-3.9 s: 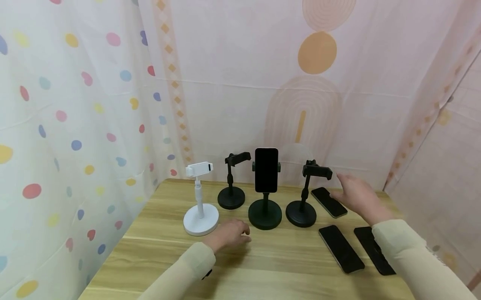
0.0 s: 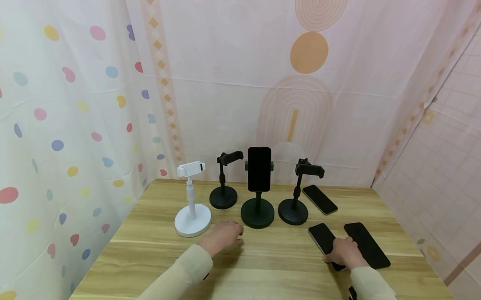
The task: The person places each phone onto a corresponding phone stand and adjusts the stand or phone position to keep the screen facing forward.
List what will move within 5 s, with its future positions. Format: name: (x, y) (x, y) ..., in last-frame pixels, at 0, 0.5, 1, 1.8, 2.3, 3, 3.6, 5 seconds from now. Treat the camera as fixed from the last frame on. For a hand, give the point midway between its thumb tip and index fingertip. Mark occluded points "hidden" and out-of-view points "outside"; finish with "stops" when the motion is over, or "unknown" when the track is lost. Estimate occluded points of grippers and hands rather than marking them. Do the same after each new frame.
black smartphone with silver edge: (328, 244) (327, 245) (325, 244) (317, 235) (316, 227) (313, 218) (312, 211) (311, 192)
left hand: (231, 238) (233, 238) (233, 238) (233, 238) (234, 238) (235, 239) (237, 237) (243, 233)
right hand: (317, 252) (318, 252) (316, 252) (306, 246) (304, 238) (300, 226) (299, 218) (294, 197)

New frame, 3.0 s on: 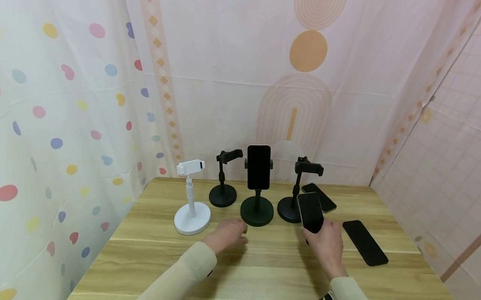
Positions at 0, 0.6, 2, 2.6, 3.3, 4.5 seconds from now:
black smartphone with silver edge: (312, 216) (311, 209) (310, 190) (310, 179) (308, 174) (312, 169)
left hand: (234, 237) (237, 235) (243, 231) (259, 215) (283, 171) (289, 170)
right hand: (299, 224) (298, 216) (294, 195) (293, 184) (291, 182) (294, 179)

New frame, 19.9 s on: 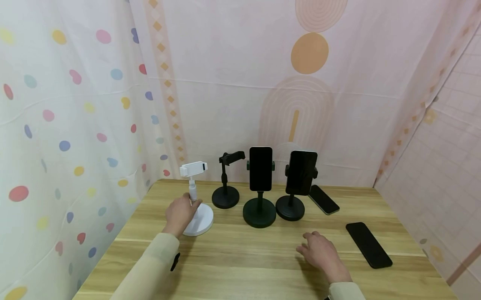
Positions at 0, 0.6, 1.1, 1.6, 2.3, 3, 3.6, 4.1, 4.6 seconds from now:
white phone stand: (193, 197) (194, 198) (211, 201) (233, 206) (251, 214) (284, 219) (293, 218) stops
left hand: (185, 201) (186, 201) (202, 204) (223, 209) (242, 218) (273, 221) (282, 219) (282, 210) (284, 186)

